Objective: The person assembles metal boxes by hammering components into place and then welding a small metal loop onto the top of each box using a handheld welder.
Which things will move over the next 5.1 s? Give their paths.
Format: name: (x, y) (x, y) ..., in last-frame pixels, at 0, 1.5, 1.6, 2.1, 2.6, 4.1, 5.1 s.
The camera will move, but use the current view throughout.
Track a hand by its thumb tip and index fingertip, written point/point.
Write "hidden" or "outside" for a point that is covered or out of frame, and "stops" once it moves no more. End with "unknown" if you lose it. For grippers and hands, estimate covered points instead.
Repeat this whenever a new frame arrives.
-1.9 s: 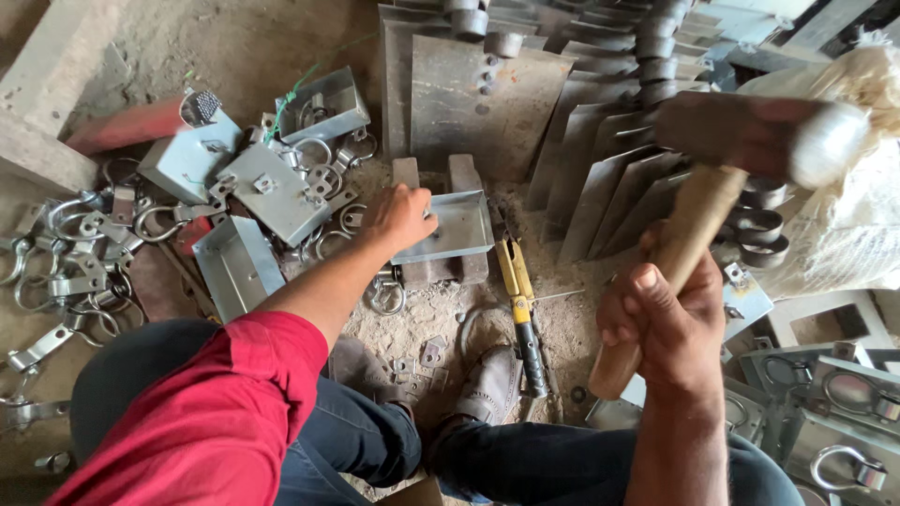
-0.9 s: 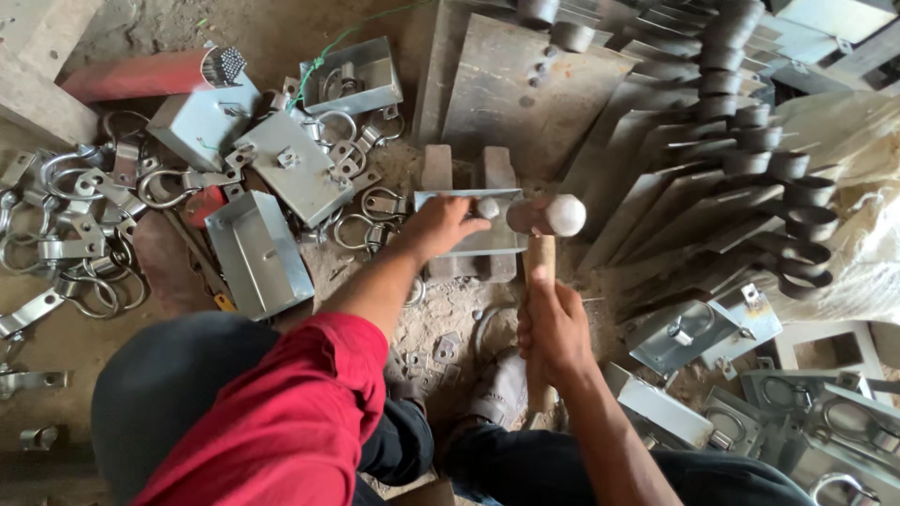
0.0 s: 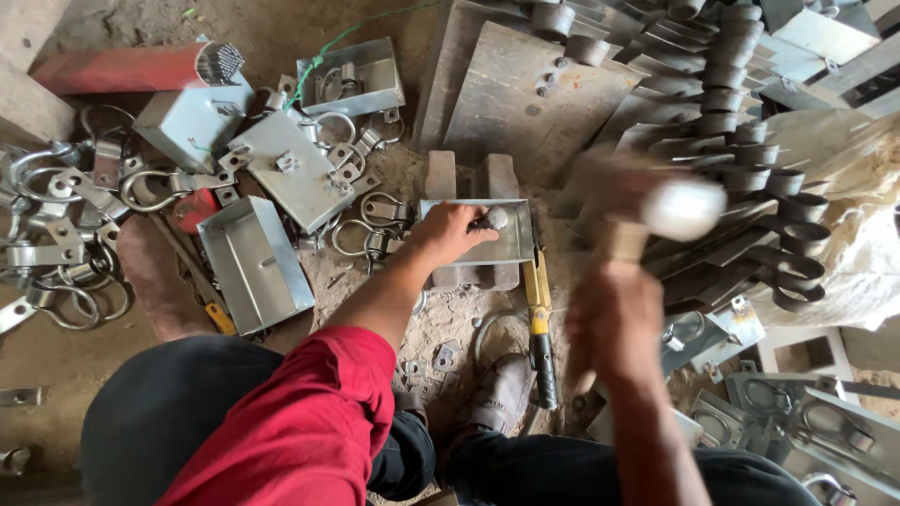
wooden-handled hammer: (622, 260) (582, 268) (559, 271) (562, 292) (587, 308) (650, 293) (614, 373)
steel chisel punch: (491, 219) (490, 235) (492, 231) (485, 225) (490, 246) (517, 352) (474, 374)
left hand: (495, 235)/(487, 219) (491, 245)/(478, 230) (490, 244)/(479, 230) (485, 222)/(469, 227) (487, 210)/(478, 203) (484, 335)/(489, 330) (365, 260)/(365, 259)
right hand: (599, 276)/(581, 296) (575, 270)/(558, 297) (548, 272)/(537, 298) (546, 290)/(543, 316) (559, 309)/(560, 334) (626, 298)/(619, 322) (595, 373)/(588, 396)

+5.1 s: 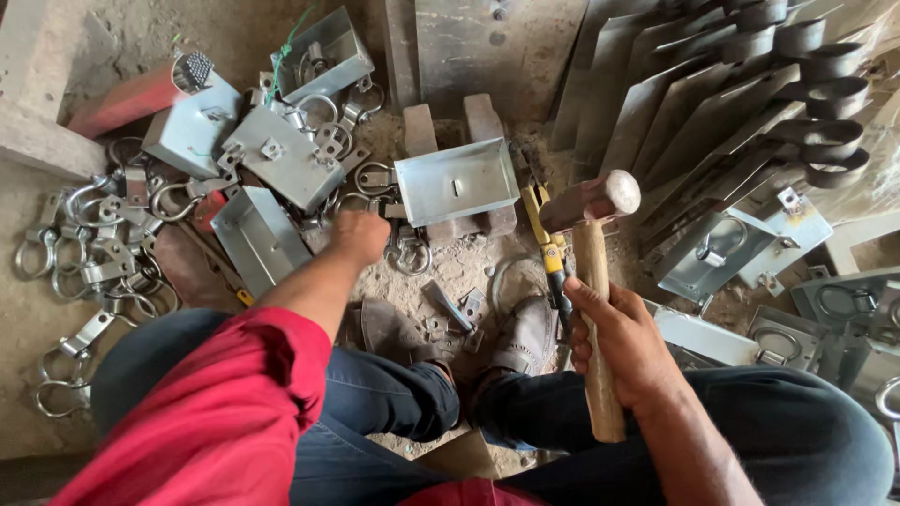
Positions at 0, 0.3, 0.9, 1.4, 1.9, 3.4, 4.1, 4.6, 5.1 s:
wooden-handled hammer: (593, 278) (594, 282) (573, 282) (557, 281) (570, 275) (578, 276) (575, 277) (577, 285) (577, 284)
steel ring with strap bracket: hidden hidden (406, 258) (482, 278) (499, 286) (512, 267) (493, 241) (434, 173) (436, 176)
left hand: (368, 241)/(369, 240) (370, 238)/(368, 240) (390, 244)/(390, 231) (462, 219)/(462, 231) (471, 212)/(476, 243) (510, 254)/(520, 262) (479, 201)/(481, 223) (412, 146)/(425, 149) (414, 151)/(425, 156)
right hand: (572, 282)/(574, 308) (571, 281)/(576, 310) (540, 298)/(554, 307) (512, 322)/(533, 308) (529, 306)/(544, 295) (524, 290)/(547, 292) (533, 282)/(543, 289) (546, 281)/(557, 291) (548, 278)/(561, 288)

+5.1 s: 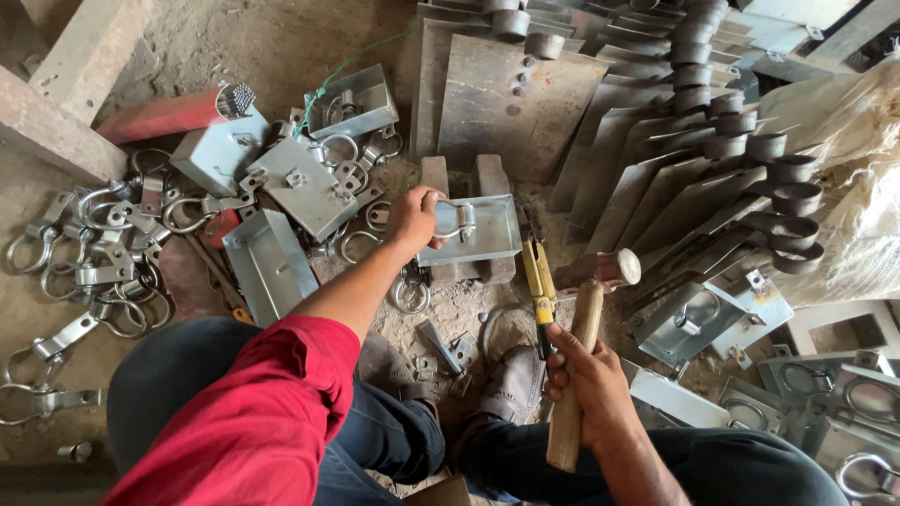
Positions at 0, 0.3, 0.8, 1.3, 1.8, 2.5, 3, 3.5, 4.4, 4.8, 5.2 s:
wooden-handled hammer: (582, 337) (584, 338) (582, 339) (574, 335) (728, 222) (511, 254) (504, 264) (507, 247) (724, 275) (529, 248) (525, 230)
right hand: (556, 328)/(565, 339) (558, 327)/(566, 339) (556, 330)/(564, 341) (545, 332)/(554, 343) (678, 260)/(631, 243) (492, 256)/(510, 290) (492, 263)/(501, 300) (497, 250)/(505, 288) (711, 274)/(681, 286) (517, 262)/(519, 290) (514, 236)/(516, 271)

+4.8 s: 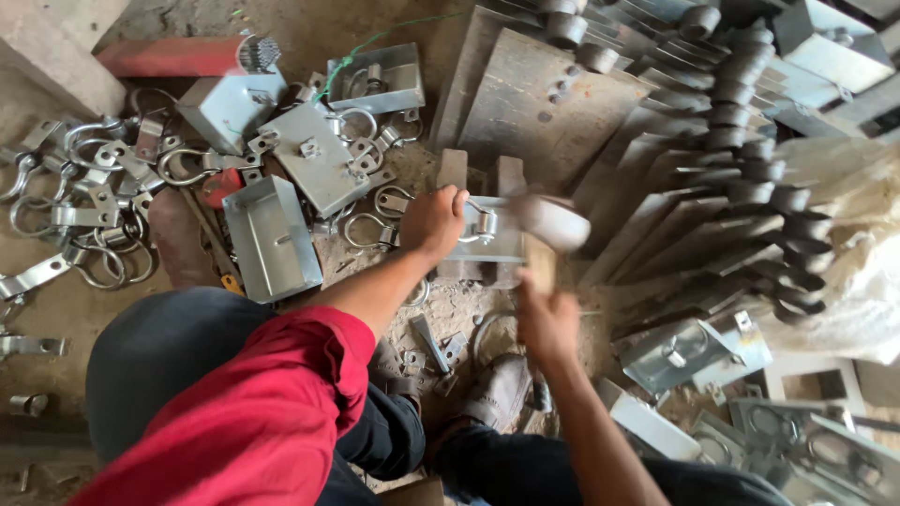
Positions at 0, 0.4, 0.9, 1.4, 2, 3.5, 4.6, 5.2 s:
wooden-handled hammer: (541, 270) (547, 256) (732, 353) (559, 254) (678, 287) (496, 256) (499, 259) (485, 383)
steel ring with strap bracket: (477, 222) (476, 218) (478, 221) (478, 221) (457, 228) (457, 228) (457, 228) (485, 239)
left hand: (464, 194)/(454, 206) (464, 188)/(452, 201) (468, 186)/(456, 200) (465, 188)/(453, 202) (441, 222)/(444, 187) (429, 225)/(444, 197) (426, 224)/(442, 198) (499, 217)/(483, 186)
right hand: (527, 282)/(522, 310) (535, 261)/(528, 295) (630, 341)/(605, 298) (551, 263)/(540, 294) (635, 298)/(598, 320) (488, 260)/(506, 280) (497, 276)/(500, 300) (468, 378)/(507, 380)

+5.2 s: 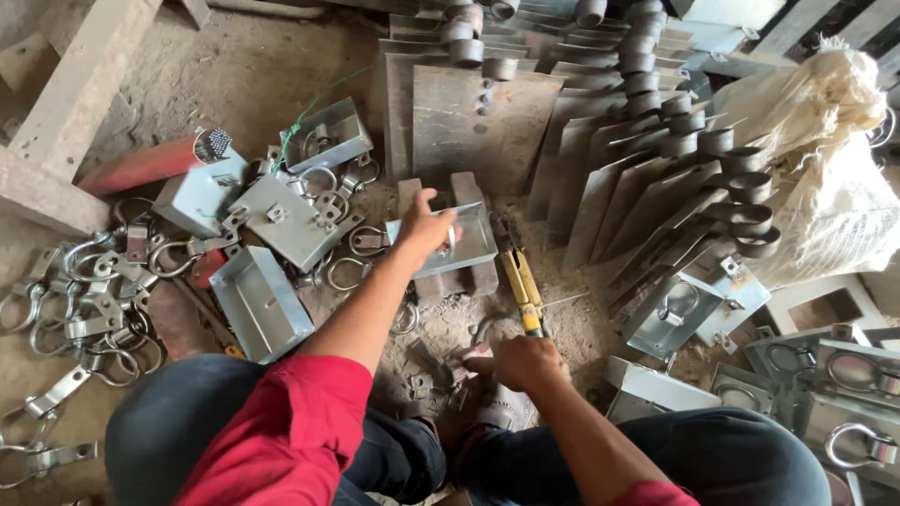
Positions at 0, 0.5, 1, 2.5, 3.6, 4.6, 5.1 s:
wooden-handled hammer: (485, 365) (500, 358) (509, 342) (497, 370) (496, 377) (550, 358) (550, 358)
open galvanized metal box: (444, 240) (438, 236) (440, 231) (413, 232) (406, 245) (414, 229) (408, 236)
yellow and black welding electrode holder: (533, 326) (533, 326) (533, 326) (533, 326) (533, 326) (543, 321) (548, 273)
left hand: (451, 215)/(432, 195) (488, 187)/(464, 191) (499, 230)/(476, 185) (408, 186)/(388, 218) (393, 193)/(376, 223) (413, 183)/(393, 217) (409, 183)/(386, 216)
right hand: (466, 364)/(506, 358) (464, 365)/(497, 360) (468, 360)/(485, 349) (473, 337)/(485, 324) (479, 376)/(492, 357) (532, 333)/(550, 324) (538, 283)/(557, 273)

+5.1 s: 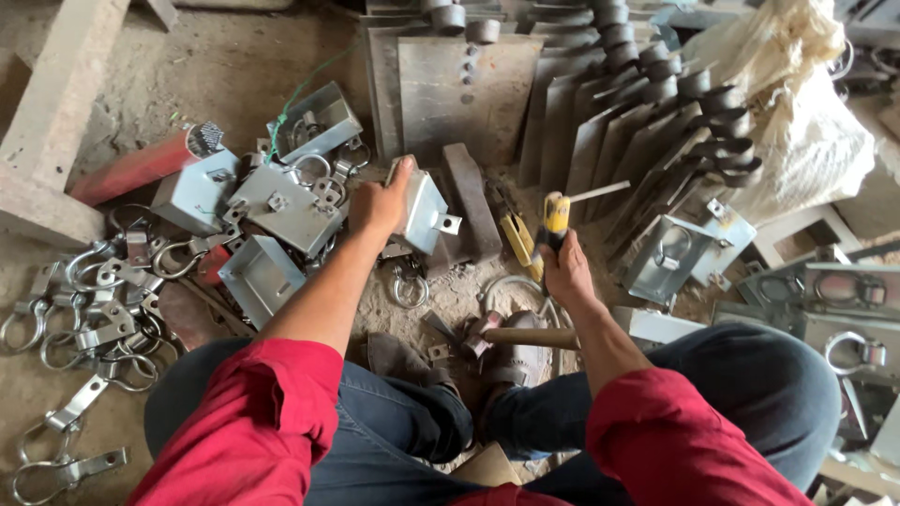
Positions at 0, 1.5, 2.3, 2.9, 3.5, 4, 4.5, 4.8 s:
yellow and black welding electrode holder: (554, 232) (497, 230) (496, 226) (505, 231) (511, 226) (501, 231) stops
left hand: (411, 158)/(391, 195) (392, 154)/(396, 201) stops
right hand: (545, 244)/(562, 233) (471, 257)/(494, 247) (471, 260)/(494, 248) (471, 265)/(498, 255) (477, 256)/(495, 244) (472, 266)/(495, 254) stops

